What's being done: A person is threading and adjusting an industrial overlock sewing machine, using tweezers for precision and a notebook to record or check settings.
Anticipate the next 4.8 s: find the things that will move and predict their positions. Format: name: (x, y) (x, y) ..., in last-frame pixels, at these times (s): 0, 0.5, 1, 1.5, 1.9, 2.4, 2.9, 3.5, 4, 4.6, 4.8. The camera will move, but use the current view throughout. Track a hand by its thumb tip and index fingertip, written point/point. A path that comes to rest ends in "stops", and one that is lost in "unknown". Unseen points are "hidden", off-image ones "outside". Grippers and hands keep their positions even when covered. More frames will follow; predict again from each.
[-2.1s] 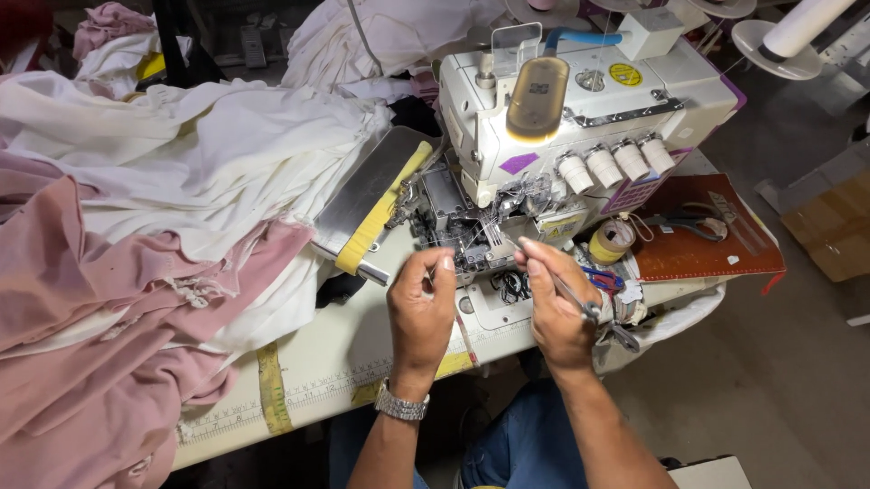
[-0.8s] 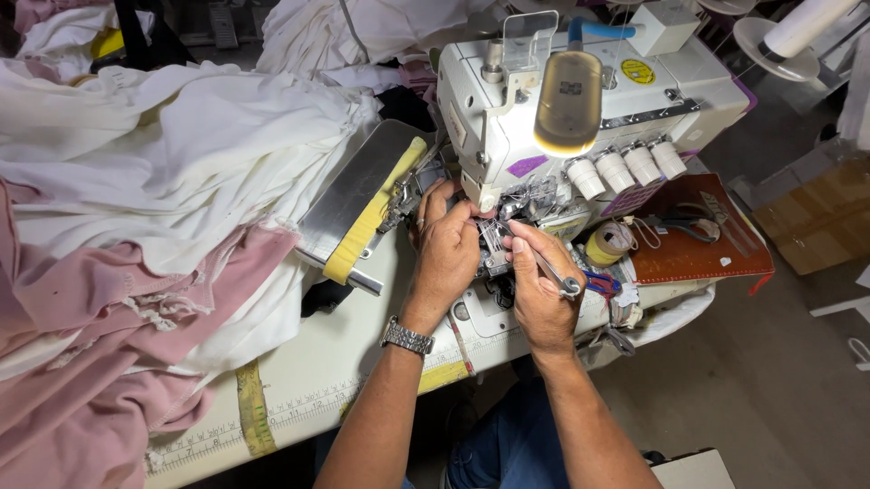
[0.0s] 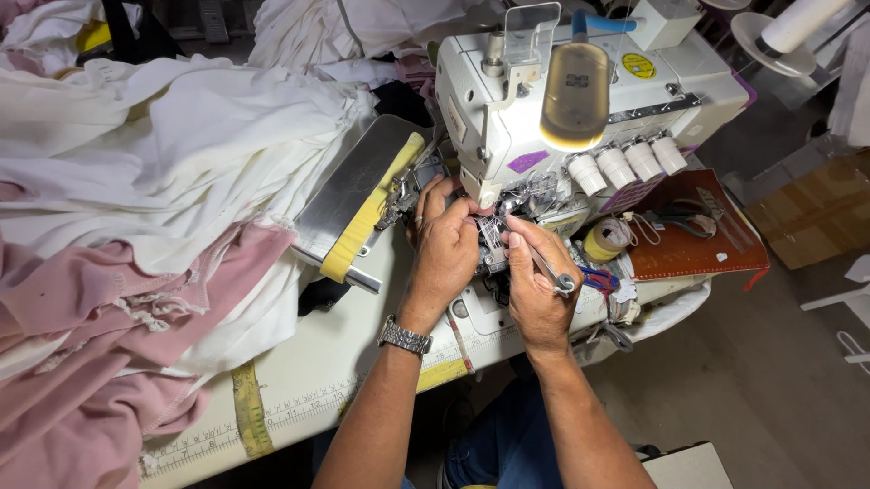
left hand: (466, 220)/(482, 216) (491, 211)/(481, 213) (472, 213)/(475, 211) (474, 217)/(480, 214) (473, 218)/(483, 213) (476, 217)/(482, 213) (475, 217)/(483, 213) (478, 213)/(481, 208) (479, 215)/(482, 210) (481, 206)/(476, 207) (483, 200)/(476, 205)

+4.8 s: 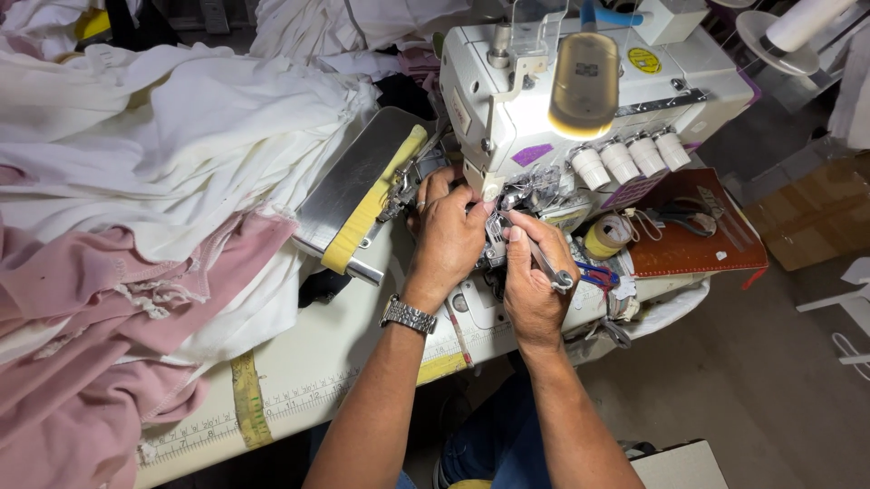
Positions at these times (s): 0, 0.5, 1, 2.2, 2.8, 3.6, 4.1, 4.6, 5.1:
metal tweezers: (540, 258) (537, 255) (546, 261) (634, 405) (554, 304) (543, 262) (726, 142) (688, 135) (688, 135)
hinged metal cloth plate: (356, 185) (356, 185) (356, 185) (411, 141) (434, 208) stops
blue and red thread snips: (597, 274) (597, 274) (597, 274) (597, 274) (597, 274) (597, 274) (597, 274) (597, 274) (620, 303)
left hand: (490, 199)/(483, 204) (482, 202)/(479, 206) (458, 225)/(465, 230) (417, 170)/(395, 178) (445, 136)/(445, 148) (415, 58)/(420, 71) (445, 333)/(447, 325) (446, 334)/(446, 327) (446, 340)/(447, 336)
right hand: (518, 226)/(515, 211) (517, 222)/(514, 209) (526, 234)/(523, 218) (620, 382)/(599, 367) (544, 305)/(536, 294) (544, 273)/(538, 244) (742, 138)/(722, 140) (653, 247)/(647, 254) (627, 313)/(623, 297)

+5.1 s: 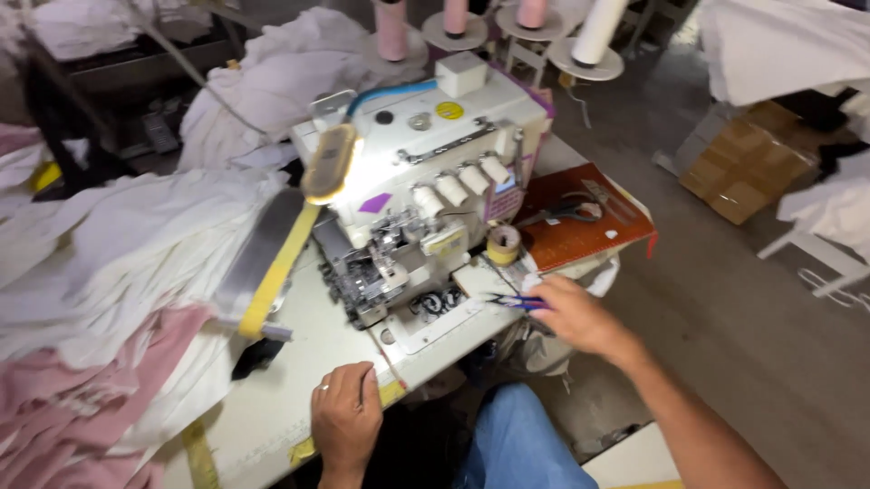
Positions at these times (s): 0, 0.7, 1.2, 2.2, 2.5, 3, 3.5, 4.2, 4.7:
hinged metal cloth plate: (266, 261) (255, 266) (317, 258) (354, 277) stops
yellow tape strip: (280, 269) (280, 269) (280, 269) (359, 255) (351, 259) (354, 257) (359, 278) (354, 275) (346, 273)
blue and red thread snips: (519, 302) (533, 94) stops
left hand: (370, 375)/(372, 371) (239, 303)/(235, 293) (321, 309)/(300, 295) (310, 206)/(311, 195) (310, 212)/(311, 212) (315, 210)/(311, 209) (328, 261)/(333, 258) (342, 259)/(340, 255) (345, 260)/(333, 264)
right hand: (534, 308)/(528, 295) (561, 91)/(567, 88) (460, 326)/(453, 311) (414, 323)/(407, 313) (413, 322)/(404, 316) (414, 322)/(404, 318) (416, 315)/(407, 306) (436, 301)/(424, 293) (450, 333)/(441, 325)

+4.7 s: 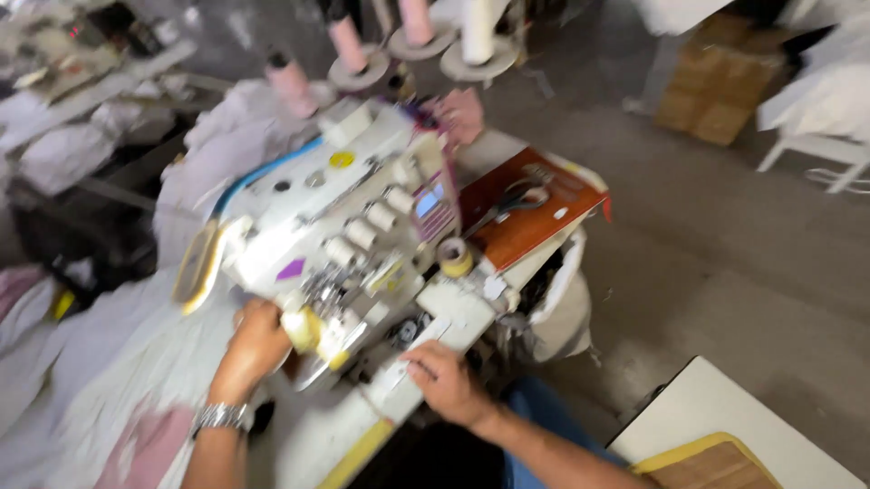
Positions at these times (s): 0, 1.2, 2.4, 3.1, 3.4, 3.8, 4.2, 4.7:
yellow tape strip: (307, 333) outside (318, 326) stops
left hand: (299, 322)/(291, 329) outside (300, 309)/(296, 310) (303, 306)/(295, 314) (306, 302)/(298, 313) (307, 299)/(302, 309) (307, 299)/(301, 309) (308, 304)/(300, 302)
right hand: (412, 365)/(404, 359) (398, 484)/(384, 476) (354, 350)/(353, 352) (350, 344)/(354, 352) (351, 344)/(355, 353) (352, 345)/(355, 354) (352, 346)/(354, 355) (353, 354)/(355, 361)

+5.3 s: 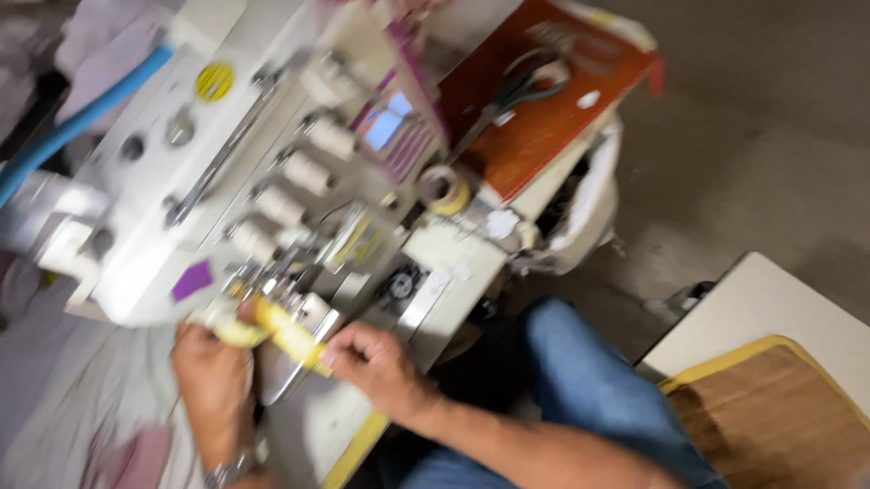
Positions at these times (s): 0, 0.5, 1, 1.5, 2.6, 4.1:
yellow tape strip: (277, 326) (277, 325) (283, 324) (286, 321) (285, 311) (284, 302)
left hand: (248, 299)/(239, 298) (250, 302)/(249, 310) (251, 297)/(247, 309) (253, 293)/(241, 308) (252, 289)/(247, 295) (176, 290)/(136, 277)
right hand: (325, 357)/(331, 360) (319, 354)/(325, 360) (323, 347)/(330, 355) (326, 342)/(336, 351) (326, 339)/(344, 337) (346, 332)/(352, 335)

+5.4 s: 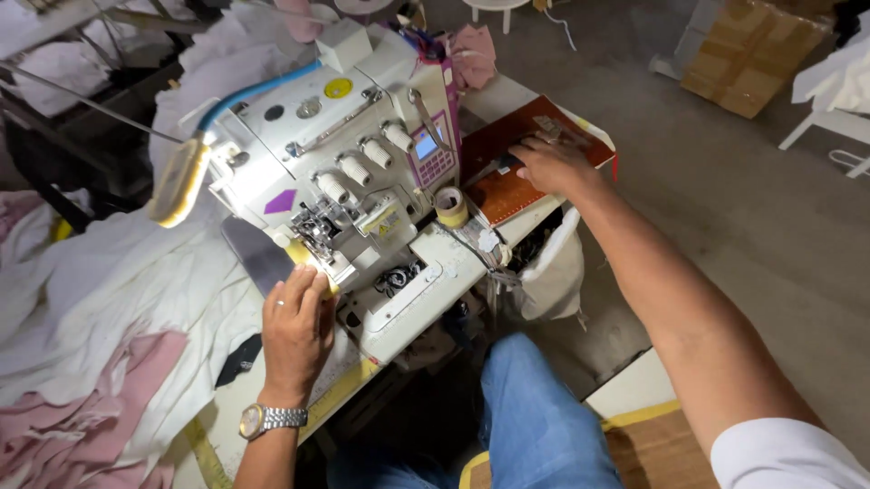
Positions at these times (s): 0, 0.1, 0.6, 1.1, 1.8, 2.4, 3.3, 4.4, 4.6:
large dark-handled scissors: (508, 162) (506, 166) (520, 167) (477, 178) stops
reddish-brown notebook: (533, 166) (533, 166) (533, 166) (533, 166) (531, 163) (528, 141) (605, 109) (498, 153) (507, 162)
left hand: (338, 297)/(324, 279) (336, 299)/(324, 278) (337, 299)/(325, 279) (334, 301)/(324, 277) (332, 302)/(321, 276) (352, 307)/(341, 286) (538, 166)/(543, 159) (552, 198)/(534, 161) (550, 202)/(538, 167)
right hand: (517, 167)/(510, 148) (518, 168)/(510, 154) (521, 171)/(519, 153) (493, 166)/(495, 183) (517, 177)/(520, 153) (545, 145)/(555, 146) (649, 58)/(677, 42) (555, 88)/(557, 67) (479, 70)/(468, 47)

